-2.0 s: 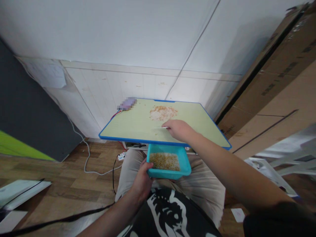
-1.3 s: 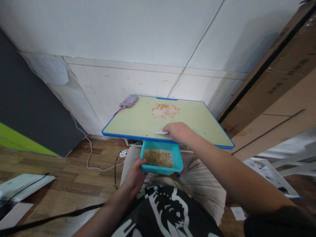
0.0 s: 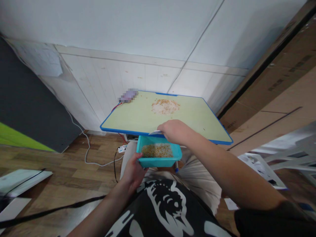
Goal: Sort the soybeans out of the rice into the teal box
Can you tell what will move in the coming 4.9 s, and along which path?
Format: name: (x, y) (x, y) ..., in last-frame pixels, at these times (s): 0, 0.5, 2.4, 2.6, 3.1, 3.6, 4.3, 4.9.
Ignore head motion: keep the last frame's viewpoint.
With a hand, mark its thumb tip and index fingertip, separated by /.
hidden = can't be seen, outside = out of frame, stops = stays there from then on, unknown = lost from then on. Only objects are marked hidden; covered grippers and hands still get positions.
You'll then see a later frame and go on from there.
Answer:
teal plastic box: (159, 151) (160, 152) (167, 153) stops
white card: (156, 132) (163, 125) (190, 115) (187, 113) (178, 108) (170, 106) (170, 108) (170, 109)
left hand: (144, 153)/(147, 146) (147, 153)/(149, 145) (151, 154)/(154, 150) (151, 155)/(154, 150) (150, 157)/(152, 150) stops
right hand: (164, 133)/(160, 133) (171, 129)/(167, 127) (191, 116)/(189, 112) (189, 115)/(187, 111) (180, 110)/(180, 109) (171, 107)/(170, 104) (171, 110)/(169, 106) (171, 111)/(169, 106)

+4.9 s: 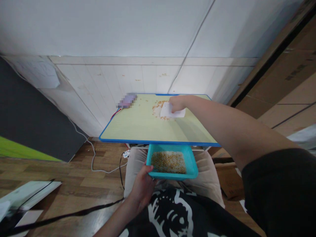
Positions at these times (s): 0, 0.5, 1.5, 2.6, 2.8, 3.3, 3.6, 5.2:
teal plastic box: (171, 161) (170, 161) (171, 160) (171, 160) (171, 160) (168, 162) (165, 162) (164, 164)
white card: (172, 111) (172, 112) (174, 117) (175, 124) (175, 124) (154, 110) (134, 127) (144, 94)
left hand: (154, 165)/(155, 156) (153, 166)/(154, 156) (153, 163)/(157, 156) (155, 162)/(158, 153) (155, 162)/(158, 154) (152, 165)/(155, 156) (148, 166)/(151, 157) (145, 169)/(146, 158)
right hand: (173, 113)/(171, 108) (174, 114)/(170, 110) (174, 119)/(171, 113) (176, 126)/(172, 119) (176, 127)/(172, 119) (162, 113)/(157, 111) (141, 121)/(133, 124) (151, 95)/(149, 95)

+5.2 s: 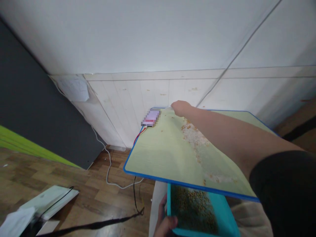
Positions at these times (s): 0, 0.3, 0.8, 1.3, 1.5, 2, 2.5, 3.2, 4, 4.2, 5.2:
teal plastic box: (200, 212) (192, 206) (191, 206) (197, 208) (199, 209) (202, 211) (209, 213) (200, 213) (194, 209) (195, 209) (198, 209)
white card: (168, 109) (165, 113) (163, 123) (165, 134) (167, 139) (183, 155) (196, 161) (199, 138) (195, 143) (195, 146) (197, 158)
left hand: (176, 218)/(172, 192) (170, 214)/(168, 191) (168, 208)/(166, 185) (174, 212)/(170, 189) (176, 216)/(172, 192) (179, 220)/(175, 194) (185, 219)/(183, 199) (179, 220)/(176, 200) (172, 214)/(172, 194) (173, 213)/(173, 194) (175, 211)/(178, 195)
right hand: (177, 111)/(174, 110) (173, 114)/(171, 114) (173, 122)/(170, 123) (176, 131)/(170, 133) (181, 135)/(173, 138) (195, 146)/(184, 150) (207, 151)/(193, 156) (209, 144)/(199, 139) (206, 146)/(194, 144) (207, 150)/(194, 147) (211, 160)/(197, 157)

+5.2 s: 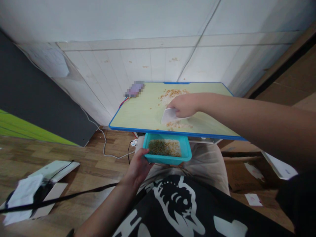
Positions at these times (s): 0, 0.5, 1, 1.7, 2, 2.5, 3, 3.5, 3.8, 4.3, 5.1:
white card: (169, 116) (168, 119) (169, 122) (203, 110) (198, 108) (191, 102) (189, 109) (187, 115) (186, 117) (184, 120) (183, 121)
right hand: (178, 115)/(170, 116) (177, 119)/(169, 120) (179, 119)/(170, 122) (195, 110)/(195, 108) (190, 107)/(191, 105) (183, 105)/(183, 101) (181, 112)/(180, 109) (180, 118)/(179, 115) (178, 120)/(177, 118) (176, 124)/(174, 121) (175, 125)/(174, 122)

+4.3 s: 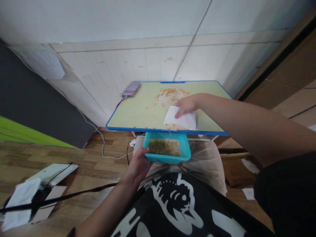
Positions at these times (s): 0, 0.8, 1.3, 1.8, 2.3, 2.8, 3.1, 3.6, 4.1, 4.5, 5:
teal plastic box: (167, 147) (168, 147) (169, 147) (169, 146) (169, 146) (169, 147) (169, 147) (166, 146) (157, 147) stops
white card: (180, 118) (180, 119) (180, 119) (180, 118) (180, 118) (179, 120) (178, 123) (175, 106) (126, 117) (140, 123) (158, 123)
left hand: (150, 149)/(154, 143) (152, 147)/(156, 141) (153, 147)/(156, 142) (153, 147)/(156, 141) (153, 147)/(157, 141) (153, 147)/(157, 141) (153, 147)/(157, 141) (151, 148)/(154, 142) (141, 150)/(143, 144) (140, 150)/(143, 142) (142, 149)/(144, 140)
right hand: (173, 122)/(171, 119) (172, 123)/(171, 120) (172, 122)/(171, 120) (173, 121)/(171, 119) (172, 122)/(170, 119) (171, 123)/(169, 122) (171, 126)/(169, 125) (169, 110)/(166, 106) (134, 111)/(128, 116) (146, 117)/(140, 121) (165, 118)/(158, 123)

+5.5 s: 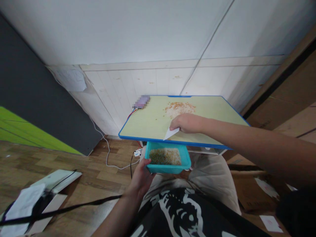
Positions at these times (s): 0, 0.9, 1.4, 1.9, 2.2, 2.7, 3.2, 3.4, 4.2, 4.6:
teal plastic box: (167, 157) (170, 157) (170, 157) (171, 158) (170, 158) (167, 157) (164, 156) (161, 156) (155, 155) (152, 156)
white card: (171, 133) (163, 94) (181, 93) (173, 96) (168, 97) (162, 102) (159, 109) (159, 113) (135, 123) (120, 132)
left hand: (152, 159)/(153, 152) (153, 160)/(155, 153) (153, 159)/(154, 151) (154, 159)/(155, 152) (153, 159)/(154, 152) (150, 159)/(151, 151) (148, 159)/(149, 152) (146, 159)/(147, 154) (138, 162)/(140, 155) (135, 161)/(138, 155)
right hand: (177, 128)/(170, 133) (169, 94)/(165, 93) (183, 93)/(183, 92) unknown

